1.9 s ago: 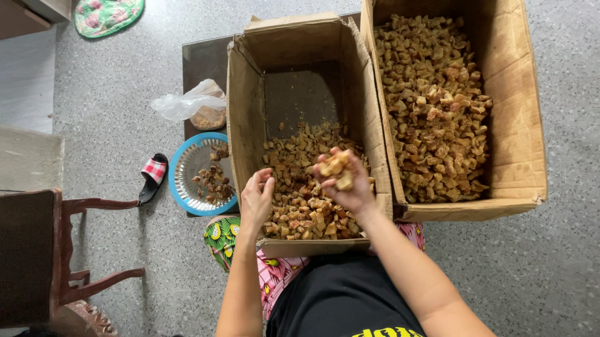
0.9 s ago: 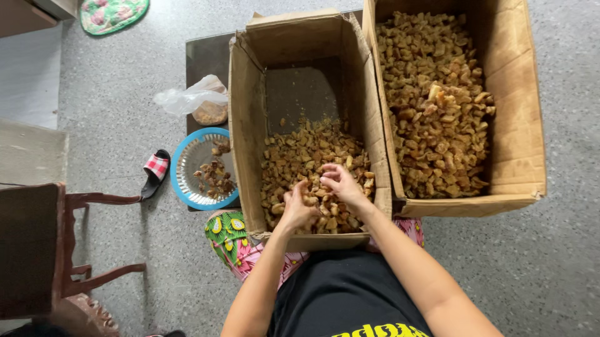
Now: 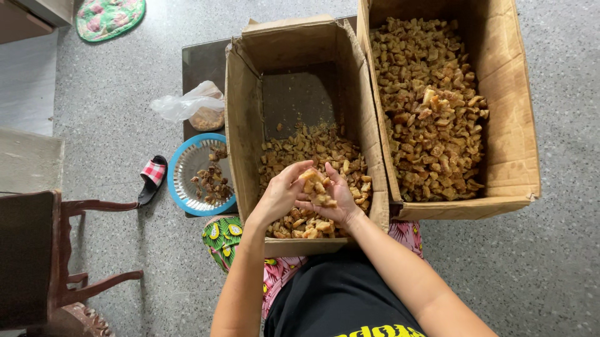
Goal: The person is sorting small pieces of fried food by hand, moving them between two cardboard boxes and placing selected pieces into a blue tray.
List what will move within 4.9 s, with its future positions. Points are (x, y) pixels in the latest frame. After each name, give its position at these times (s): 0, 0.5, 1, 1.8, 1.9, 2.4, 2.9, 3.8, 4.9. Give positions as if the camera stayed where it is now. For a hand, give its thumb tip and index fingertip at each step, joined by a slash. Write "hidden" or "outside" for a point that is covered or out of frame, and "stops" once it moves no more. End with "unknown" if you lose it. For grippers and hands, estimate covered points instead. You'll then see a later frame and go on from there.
handful of fried food pieces: (317, 186) (319, 178) (311, 188) (310, 193) (310, 191) (318, 177) (368, 151) hidden hidden
handful of fried food pieces: hidden hidden hidden hidden hidden hidden hidden (315, 201) (323, 180)
left hand: (303, 179)/(309, 162) (322, 199)/(320, 187) (295, 177)/(304, 183) (295, 173)/(299, 177) (283, 168)/(296, 175) (318, 192)/(324, 180) (277, 185)/(272, 175) (296, 201)/(282, 190) (290, 182)/(298, 175)
right hand: (327, 162)/(302, 166) (337, 157)/(311, 160) (313, 176)/(306, 175) (310, 174)/(304, 178) (312, 173)/(303, 175) (331, 158)/(314, 157) (369, 133)/(365, 133) (313, 215)/(309, 193) (337, 158)/(311, 153)

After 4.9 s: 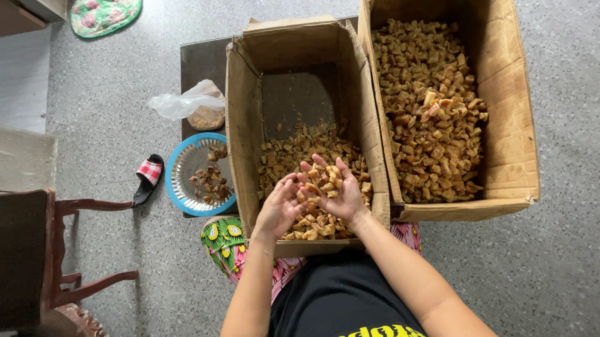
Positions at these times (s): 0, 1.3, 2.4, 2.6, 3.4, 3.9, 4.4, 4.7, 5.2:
handful of fried food pieces: (324, 181) (421, 138) hidden hidden hidden hidden hidden hidden hidden
handful of fried food pieces: hidden hidden (316, 184) (325, 167) (320, 188) (321, 182) (316, 186) (315, 191) (312, 190)
left hand: (291, 182)/(299, 176) (293, 188)/(288, 173) (306, 190)/(298, 187) (274, 169)/(286, 172) (316, 175)/(320, 170) (309, 187)/(297, 183) (296, 173)/(294, 190) (300, 177)/(289, 184) (289, 177)/(291, 170)
right hand: (339, 159)/(313, 154) (433, 117)/(421, 120) (317, 191)/(317, 172) (320, 164)/(315, 164) (330, 163)/(305, 165) (333, 161)/(309, 158) (323, 168)/(308, 169) (315, 172)/(303, 174) (315, 169)/(304, 175)

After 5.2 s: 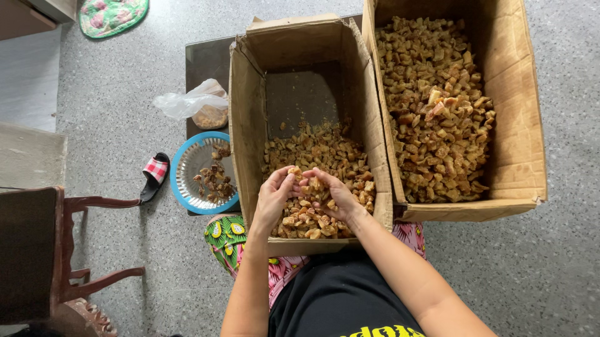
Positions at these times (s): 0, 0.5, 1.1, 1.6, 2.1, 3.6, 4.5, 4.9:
handful of fried food pieces: (314, 188) (309, 188) (316, 181) (318, 186) (313, 189) (395, 129) hidden hidden
left hand: (291, 176)/(293, 168) (299, 179)/(297, 174) (293, 178)/(300, 179) (316, 184)/(312, 172) (302, 182)/(301, 165) (263, 174)/(259, 165) (300, 184)/(295, 173) (295, 185)/(293, 182)
right hand: (317, 167)/(306, 174) (303, 182)/(299, 178) (329, 162)/(307, 159) (327, 160)/(306, 165) (313, 169)/(301, 175) (412, 104)/(392, 113) (298, 166)/(302, 149) (322, 167)/(321, 162)

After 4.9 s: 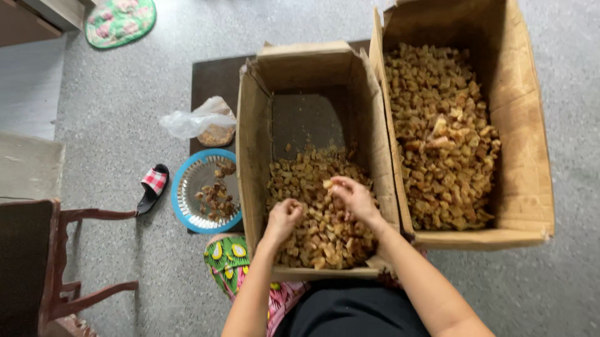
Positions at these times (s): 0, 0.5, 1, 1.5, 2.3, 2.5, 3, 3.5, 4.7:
handful of fried food pieces: (334, 188) (332, 201) (326, 208) (328, 205) (321, 216) (322, 217) (321, 212) (326, 205) (459, 180)
left hand: (303, 205)/(300, 201) (306, 197)/(314, 197) (308, 173)/(327, 174) (313, 196)/(313, 186) (314, 199)/(312, 189) (313, 199)/(314, 196) (306, 185)/(307, 184) (325, 205)/(329, 195) (320, 250)/(301, 209)
right hand: (331, 189)/(330, 183) (351, 178)/(327, 179) (338, 184)/(316, 182) (339, 184)/(317, 181) (325, 191)/(314, 197) (324, 193)/(312, 201) (326, 192)/(316, 198) (336, 181)/(317, 183) (474, 150)/(475, 143)

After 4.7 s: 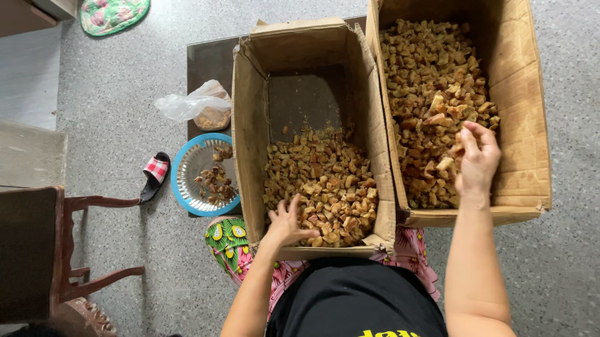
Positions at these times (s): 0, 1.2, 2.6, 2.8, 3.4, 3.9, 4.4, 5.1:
handful of fried food pieces: hidden (318, 184) (301, 180) (306, 187) (323, 187) (363, 166) (345, 172) (321, 187)
left hand: (316, 234)/(296, 195) (314, 198)/(317, 181) (274, 174)/(283, 172) (292, 178)/(296, 176) (310, 183)/(314, 172) (316, 192)/(305, 172) (292, 197)/(293, 191) (304, 167)/(315, 165)
right hand: (463, 127)/(465, 120) (319, 170)/(308, 166) (310, 188)/(307, 173) (304, 190)/(301, 179) (336, 158)/(307, 160) (369, 146)/(361, 149) (358, 149)/(342, 150) (330, 160)/(308, 164)

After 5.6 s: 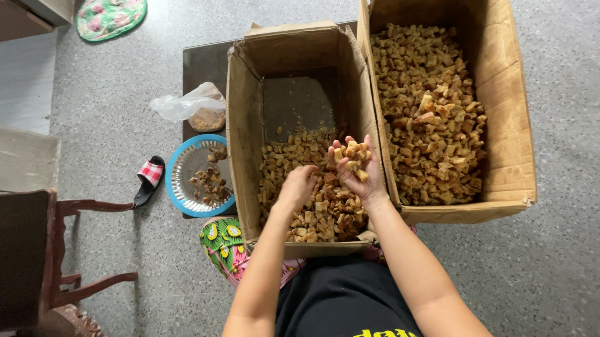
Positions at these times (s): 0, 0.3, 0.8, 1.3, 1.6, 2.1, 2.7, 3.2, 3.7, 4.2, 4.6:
handful of fried food pieces: (353, 157) (353, 162) (327, 175) (318, 184) (317, 183) (319, 181) (318, 183) (334, 170) (438, 137) hidden hidden
left hand: (316, 176)/(316, 169) (335, 204)/(326, 183) (270, 171)/(284, 171) (303, 164)/(312, 163) (285, 165)/(289, 155) (307, 193)/(307, 184) (288, 176)/(297, 182) (272, 163)/(262, 157) (299, 200)/(291, 181) (287, 194)/(282, 180) (269, 182)/(278, 180)
right hand: (368, 137)/(351, 141) (368, 142)/(349, 143) (339, 154)/(315, 152) (330, 157)/(306, 162) (331, 158)/(311, 158) (330, 159)/(307, 158) (333, 160)/(310, 161) (349, 144)/(330, 150) (444, 108)/(444, 109) (301, 177)/(297, 160) (304, 204)/(304, 192)

